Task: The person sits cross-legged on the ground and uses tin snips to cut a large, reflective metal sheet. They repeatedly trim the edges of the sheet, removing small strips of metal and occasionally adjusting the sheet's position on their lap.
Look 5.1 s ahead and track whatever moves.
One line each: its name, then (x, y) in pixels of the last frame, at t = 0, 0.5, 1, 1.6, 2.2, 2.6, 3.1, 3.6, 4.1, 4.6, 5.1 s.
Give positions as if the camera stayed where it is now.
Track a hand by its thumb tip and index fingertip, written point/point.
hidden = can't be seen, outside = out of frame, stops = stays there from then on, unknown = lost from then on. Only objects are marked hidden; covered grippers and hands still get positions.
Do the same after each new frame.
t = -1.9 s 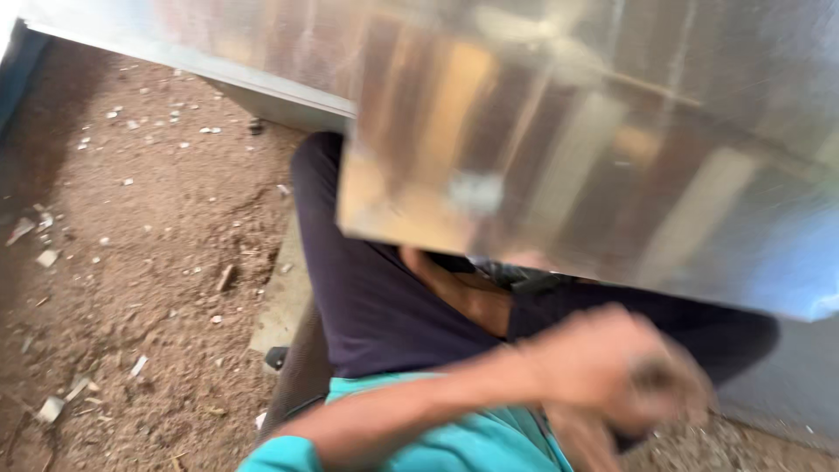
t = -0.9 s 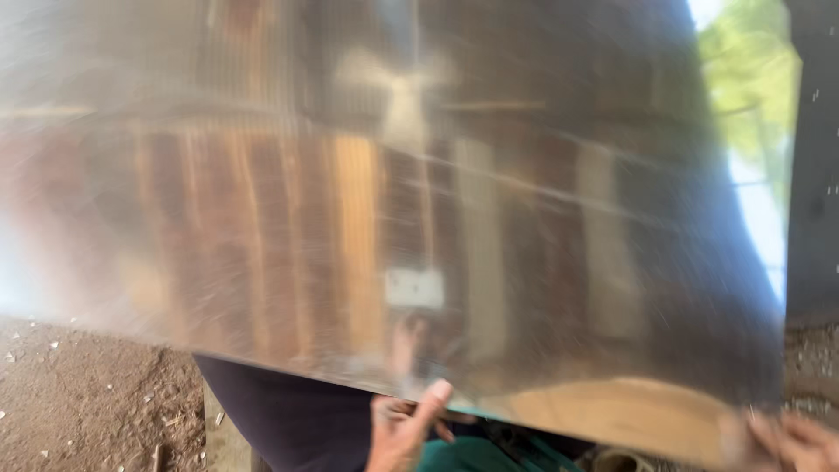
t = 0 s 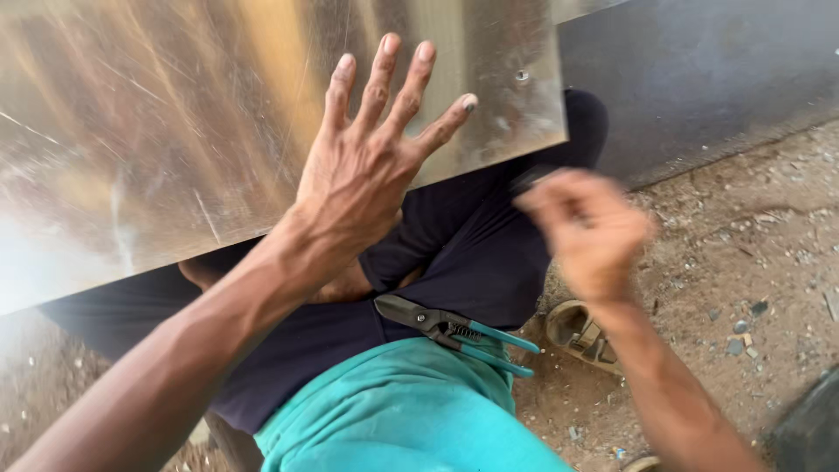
large reflective metal sheet: (262, 118) (283, 121) (279, 128) (282, 139) (272, 141) (287, 148) (225, 237) (198, 223) (191, 254) (215, 216) (218, 220)
tin snips with teal handles: (448, 328) (448, 328) (448, 328) (448, 328) (448, 328) (448, 328) (516, 318) (340, 252) (375, 250) (412, 271) (414, 278)
small flat notched metal gauge: (532, 181) (447, 195) (580, 159) (548, 159) (427, 200) (485, 196) stops
left hand: (381, 154)/(475, 91) (405, 151)/(467, 80) (400, 150)/(465, 90) (402, 153)/(466, 91) (412, 168)/(471, 93) (480, 226)/(471, 198) (163, 305)/(185, 292) (225, 308)/(216, 269) (186, 317)/(200, 288) (328, 225)/(339, 204) (331, 242)/(343, 222)
right hand: (528, 196)/(534, 186) (499, 174)/(509, 164) (571, 150)/(579, 130) (531, 155)/(529, 159) (468, 202)/(471, 190) (524, 278)/(533, 241) (525, 335)/(519, 324) (411, 296)/(387, 276) (432, 285)/(433, 280) (387, 367)/(373, 317) (386, 349)/(377, 330)

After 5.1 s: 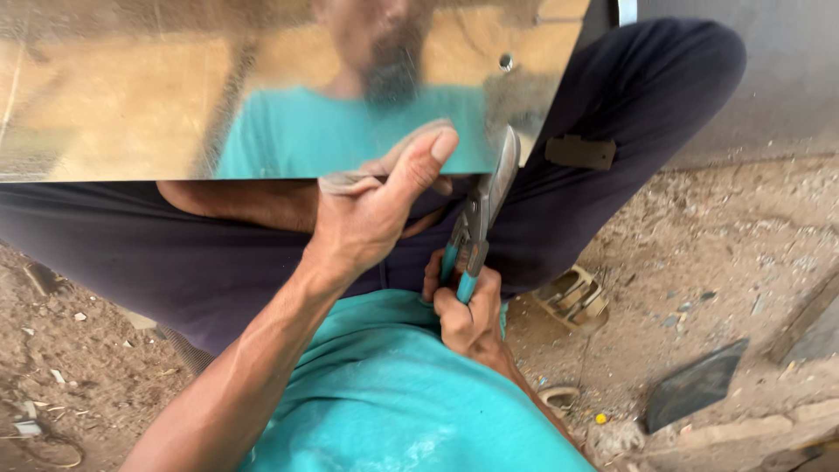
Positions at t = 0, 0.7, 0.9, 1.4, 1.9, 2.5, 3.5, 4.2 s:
large reflective metal sheet: (282, 85) (264, 72) (248, 75) outside outside (210, 89) (136, 102) (260, 50)
tin snips with teal handles: (480, 216) (491, 203) (488, 189) (537, 176) (540, 157) (423, 289) (90, 271) (414, 246)
left hand: (440, 152)/(444, 129) (436, 181)/(447, 161) (396, 187)/(405, 169) (497, 100)/(501, 75) (517, 93)/(519, 68) (263, 179)/(276, 170) (192, 218)/(165, 163) (361, 112)/(356, 76)
right hand: (445, 292)/(432, 268) (438, 267)/(427, 248) (462, 256)/(456, 248) (441, 265)/(420, 213) (446, 248)/(432, 230) (525, 315)/(504, 281) (390, 228)/(384, 217) (513, 288)/(510, 286)

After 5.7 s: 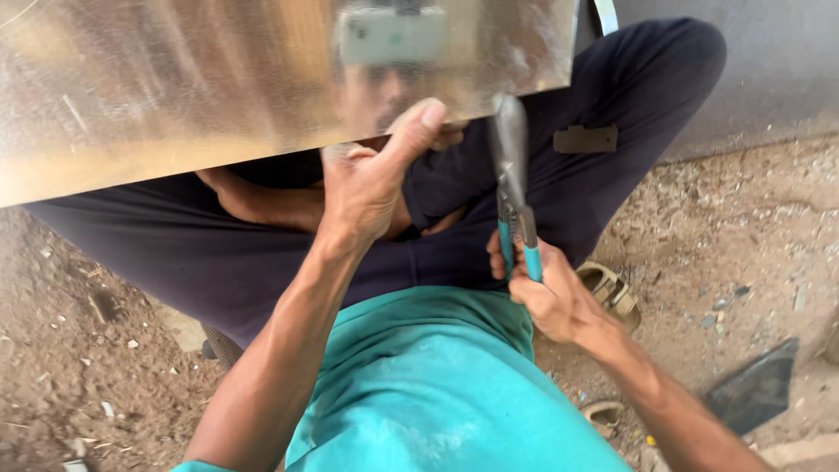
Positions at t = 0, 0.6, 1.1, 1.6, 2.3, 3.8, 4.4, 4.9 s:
large reflective metal sheet: (275, 79) (253, 78) (255, 71) (261, 67) (226, 84) (193, 123) (141, 121) (150, 134)
tin snips with teal handles: (513, 190) (510, 180) (539, 169) (552, 170) (536, 168) (463, 153) (431, 170) (494, 172)
left hand: (435, 117)/(433, 98) (451, 112)/(455, 93) (445, 110)/(446, 95) (451, 113)/(450, 95) (486, 92)/(483, 91) (308, 135)/(313, 113) (375, 107)/(380, 81) (395, 88)/(404, 75)
right hand: (517, 285)/(498, 257) (496, 290)/(474, 254) (537, 262)/(527, 247) (583, 252)/(574, 245) (541, 255)/(541, 246) (516, 230)/(509, 219) (417, 251)/(421, 245) (492, 252)/(478, 245)

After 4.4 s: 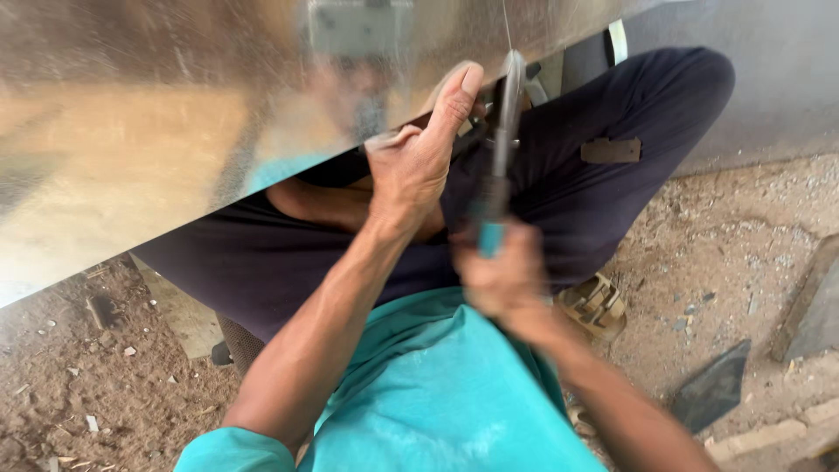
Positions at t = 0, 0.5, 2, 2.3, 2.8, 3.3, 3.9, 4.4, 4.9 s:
large reflective metal sheet: (236, 92) (231, 109) (127, 154) (120, 156) (148, 149) (89, 172) (39, 127) outside outside
tin snips with teal handles: (502, 157) (586, 153) (428, 160) (378, 110) (390, 98) (365, 149) (445, 195) (459, 263) (459, 263)
small flat notched metal gauge: (611, 151) (611, 151) (611, 151) (611, 151) (611, 151) (611, 151) (611, 151) (538, 139) (463, 142)
left hand: (465, 92)/(463, 70) (487, 75)/(487, 65) (210, 133)/(230, 113) (178, 158)/(202, 137) (184, 155)/(201, 133) (272, 111)/(272, 94) (230, 66)/(248, 62) (242, 81)/(227, 66) (2, 279)/(10, 275)
right hand: (477, 238)/(479, 232) (553, 239)/(538, 232) (464, 227)/(436, 217) (424, 183)/(396, 171) (435, 138)/(426, 138) (339, 259)/(333, 249) (476, 237)/(481, 235) (496, 159)/(499, 120) (440, 155)/(438, 137)

